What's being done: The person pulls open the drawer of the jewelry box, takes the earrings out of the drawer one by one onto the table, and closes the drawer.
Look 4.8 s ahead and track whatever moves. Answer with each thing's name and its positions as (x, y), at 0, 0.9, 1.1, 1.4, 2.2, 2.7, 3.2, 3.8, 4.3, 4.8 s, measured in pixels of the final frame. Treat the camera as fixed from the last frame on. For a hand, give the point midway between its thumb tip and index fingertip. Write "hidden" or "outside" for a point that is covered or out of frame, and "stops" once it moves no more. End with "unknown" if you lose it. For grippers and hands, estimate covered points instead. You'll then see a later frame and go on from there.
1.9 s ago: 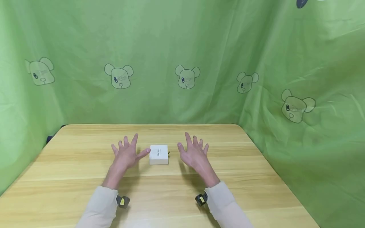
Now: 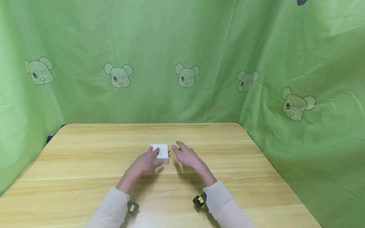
right hand: (184, 142) (182, 145) (182, 147) (181, 148) (180, 152) stops

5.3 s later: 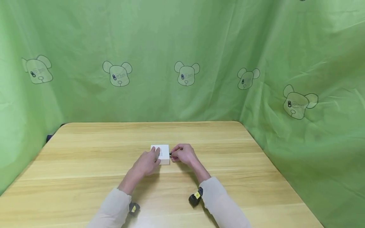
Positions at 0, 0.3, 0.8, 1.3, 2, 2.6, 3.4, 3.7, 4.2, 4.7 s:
right hand: (181, 153) (181, 153) (182, 153) (182, 153) (183, 153) (184, 153) (186, 153) (187, 153) (189, 152) (190, 152)

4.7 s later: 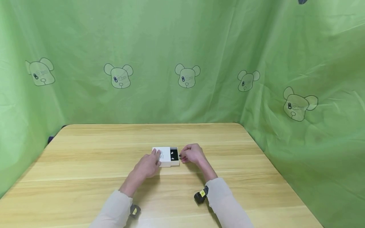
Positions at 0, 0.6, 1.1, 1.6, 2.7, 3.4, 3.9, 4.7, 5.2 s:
right hand: (190, 154) (191, 154) (192, 154) (192, 154) (184, 152) (183, 156) stops

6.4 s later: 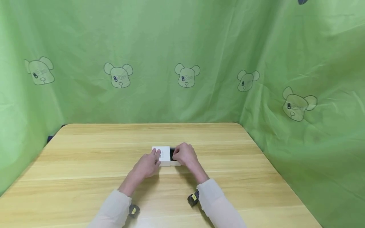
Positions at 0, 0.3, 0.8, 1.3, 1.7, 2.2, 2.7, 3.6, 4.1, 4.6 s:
small shiny earring: (173, 158) (174, 158) (174, 157) (174, 157) (176, 154) (185, 148) (198, 148) (207, 153) stops
right hand: (183, 157) (183, 157) (184, 157) (184, 156) (186, 153) (195, 145) (208, 146) (218, 152) stops

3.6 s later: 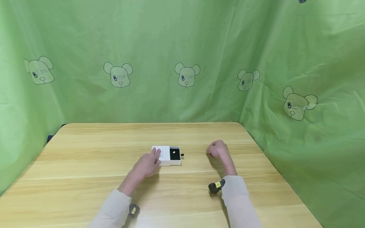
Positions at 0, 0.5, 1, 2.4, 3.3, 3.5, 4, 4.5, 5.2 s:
right hand: (218, 152) (219, 153) (219, 153) (216, 148) (193, 145) (188, 147) (182, 149) (181, 151) (183, 154)

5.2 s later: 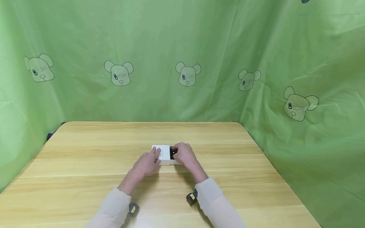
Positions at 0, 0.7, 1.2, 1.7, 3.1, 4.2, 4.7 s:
small shiny earring: (173, 151) (173, 152) (174, 152) (174, 153) (184, 147) (204, 143) (211, 148)
right hand: (183, 153) (184, 154) (185, 155) (184, 154) (194, 145) (214, 140) (220, 147)

